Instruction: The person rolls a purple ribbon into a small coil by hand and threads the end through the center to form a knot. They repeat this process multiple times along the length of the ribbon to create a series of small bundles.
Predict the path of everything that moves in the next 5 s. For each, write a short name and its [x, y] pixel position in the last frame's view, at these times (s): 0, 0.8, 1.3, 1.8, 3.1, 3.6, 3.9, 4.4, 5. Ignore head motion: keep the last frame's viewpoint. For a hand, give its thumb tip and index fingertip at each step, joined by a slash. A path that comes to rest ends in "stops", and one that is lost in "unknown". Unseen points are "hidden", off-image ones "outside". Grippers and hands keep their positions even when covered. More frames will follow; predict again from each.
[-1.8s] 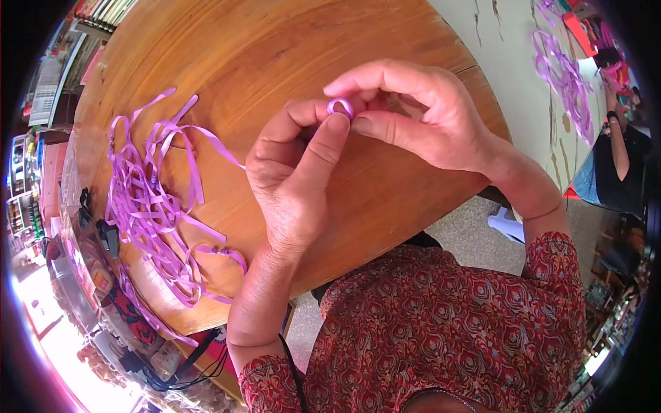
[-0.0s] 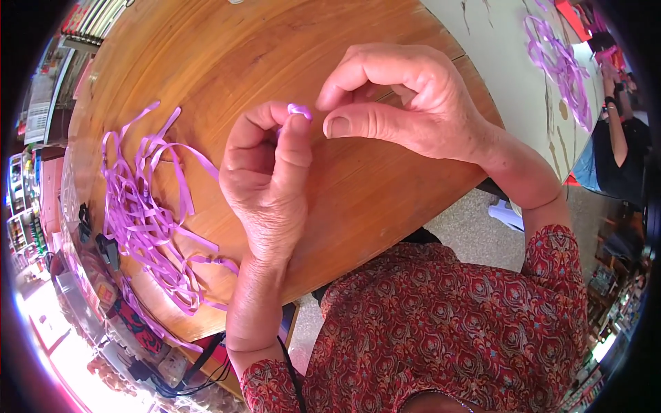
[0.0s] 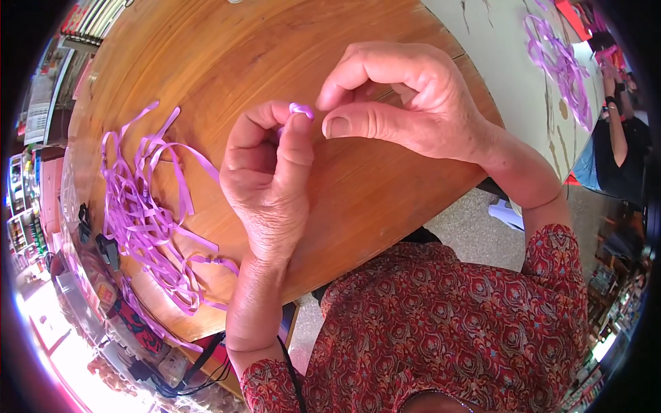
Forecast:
purple ribbon: [299, 109] [318, 104] [321, 107] [312, 106] [320, 115] [327, 124] [332, 118] [338, 119] [333, 115]
left hand: [299, 117]/[294, 110] [317, 117]/[311, 101] [318, 123]/[313, 107] [310, 126]/[302, 106] [310, 132]/[313, 112] [331, 139]/[325, 126] [330, 131]/[327, 116] [327, 132]/[321, 112] [323, 138]/[318, 118]
right hand: [333, 126]/[334, 107] [342, 109]/[342, 104] [346, 108]/[346, 107] [335, 108]/[333, 99] [345, 115]/[345, 108] [349, 123]/[347, 116] [352, 123]/[352, 113] [360, 115]/[358, 104] [366, 117]/[357, 99]

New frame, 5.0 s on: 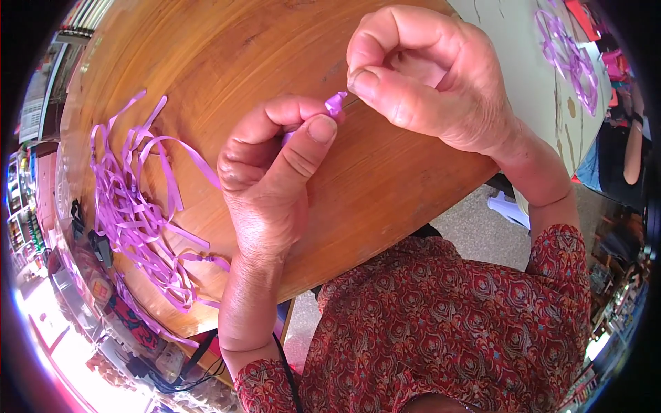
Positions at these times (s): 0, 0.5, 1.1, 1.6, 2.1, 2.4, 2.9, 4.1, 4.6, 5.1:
purple ribbon: [335, 103] [330, 102] [338, 102] [331, 115] [318, 106] [302, 68] [286, 99] [346, 175] [317, 125] [285, 139]
left hand: [322, 130]/[317, 107] [319, 130]/[314, 108] [320, 131]/[313, 110] [311, 122]/[313, 102] [301, 117]/[298, 113] [290, 110]/[286, 94] [282, 107]/[287, 101] [188, 279]/[173, 273] [160, 280]/[153, 276] [153, 283]/[146, 280]
right hand: [374, 107]/[364, 86] [354, 94]/[342, 80] [363, 86]/[362, 77] [341, 132]/[323, 100] [354, 101]/[356, 79] outside [348, 126]/[309, 60] [594, 58]/[603, 56] [582, 29]/[580, 19] [562, 21]/[555, 10]

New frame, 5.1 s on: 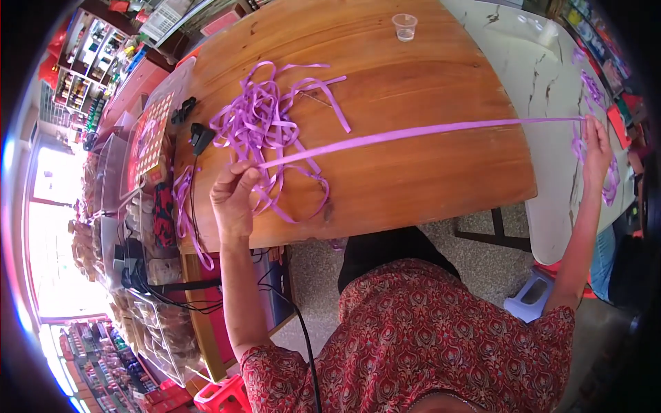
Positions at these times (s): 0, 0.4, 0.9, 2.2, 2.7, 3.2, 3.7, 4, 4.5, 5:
purple ribbon: [413, 132] [408, 115] [423, 163] [408, 171] stops
left hand: [252, 172]/[250, 165] [232, 150]/[242, 137] [321, 139]/[323, 119] [410, 194]/[407, 192] [408, 185]/[403, 185] [398, 179]/[398, 180] [399, 174]/[399, 171] [401, 176]/[402, 171] stops
right hand: [591, 123]/[588, 115] [585, 114]/[579, 102] [517, 110]/[510, 86] [410, 200]/[412, 178] [410, 189]/[412, 171] [420, 177]/[420, 161] [417, 171]/[418, 158] [417, 174]/[417, 161] [417, 173]/[417, 163] [416, 176]/[417, 166]

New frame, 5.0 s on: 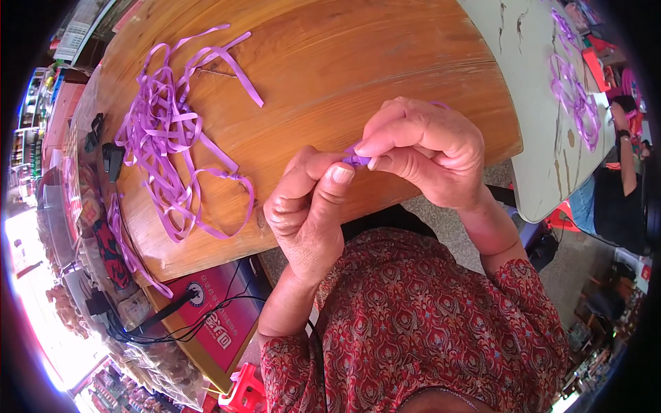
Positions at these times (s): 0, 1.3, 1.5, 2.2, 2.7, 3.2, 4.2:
purple ribbon: [355, 158] [353, 140] [356, 137] [362, 132] [376, 136] [388, 134] [393, 156]
left hand: [347, 169]/[350, 162] [361, 170]/[358, 165] [361, 169]/[357, 162] [380, 188]/[363, 170] [371, 197]/[368, 175] [388, 188]/[389, 177] [384, 179]/[380, 159]
right hand: [367, 165]/[367, 152] [375, 170]/[373, 153] [378, 180]/[374, 158] [384, 190]/[383, 166] [396, 197]/[395, 170] [404, 195]/[403, 166] [403, 171]/[397, 132]

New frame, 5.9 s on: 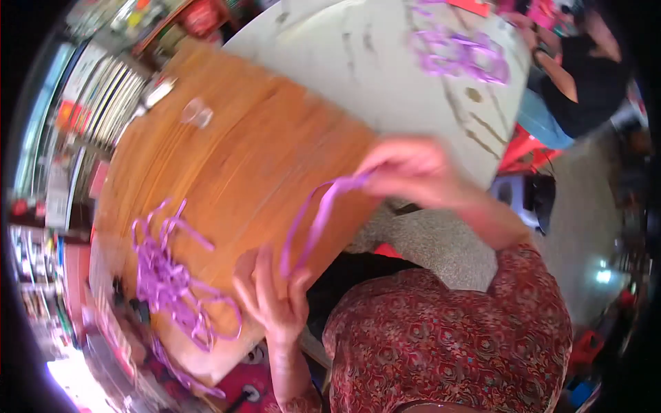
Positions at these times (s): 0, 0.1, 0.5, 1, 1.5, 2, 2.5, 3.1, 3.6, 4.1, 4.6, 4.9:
purple ribbon: [323, 206] [361, 175] [476, 63] [465, 59] stops
purple ribbon: hidden hidden hidden [199, 222] [186, 250] [195, 242] [180, 240] [202, 247] [196, 211] [193, 248] [236, 215] [239, 210]
left hand: [310, 267]/[271, 245] [296, 263]/[265, 246] [230, 278]/[220, 270] [172, 254]/[168, 251] [150, 252]/[149, 251] [192, 260]/[185, 255] [180, 259]/[174, 257] [200, 268]/[190, 260] [182, 291]/[176, 280] [223, 240]/[204, 224] [220, 228]/[203, 217] [223, 227]/[216, 214]
right hand: [365, 198]/[353, 192] [410, 127]/[400, 115] [474, 13]/outside [357, 139]/[346, 131] [347, 167]/[339, 162] [340, 205]/[333, 201] [273, 235]/[254, 227] [198, 244]/[194, 242] [198, 143]/[187, 148] [228, 240]/[210, 231] [238, 216]/[217, 201] [241, 215]/[219, 203]

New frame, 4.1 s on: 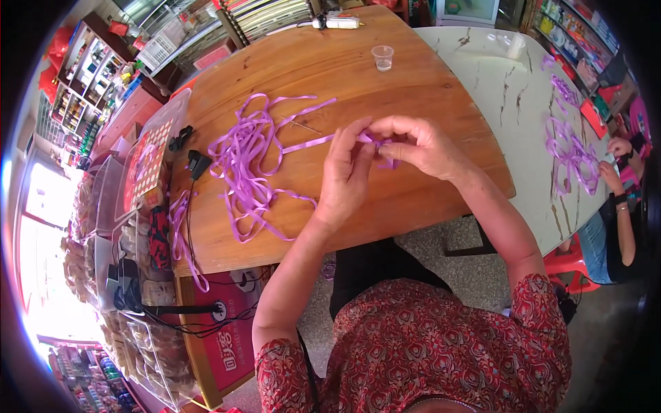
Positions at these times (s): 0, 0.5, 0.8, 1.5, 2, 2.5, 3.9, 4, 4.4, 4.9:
purple ribbon: [320, 141] [374, 145] [379, 143] [346, 143] [329, 153] [319, 150] [319, 153] [322, 153] [330, 155] [330, 155]
left hand: [369, 149]/[366, 125] [377, 138]/[377, 118] [372, 140]/[378, 127] [300, 147]/[299, 130] [403, 137]/[404, 135] [389, 131]/[389, 129] [391, 133]/[392, 131] [394, 131]/[395, 128] [400, 133]/[400, 127] [402, 135]/[401, 134]
right hand: [382, 148]/[369, 133] [395, 141]/[384, 119] [395, 142]/[382, 122] [417, 134]/[409, 130] [417, 132]/[417, 126] [424, 123]/[419, 115] [413, 148]/[406, 144] [417, 146]/[408, 140] [412, 136]/[401, 123] [410, 139]/[406, 126]

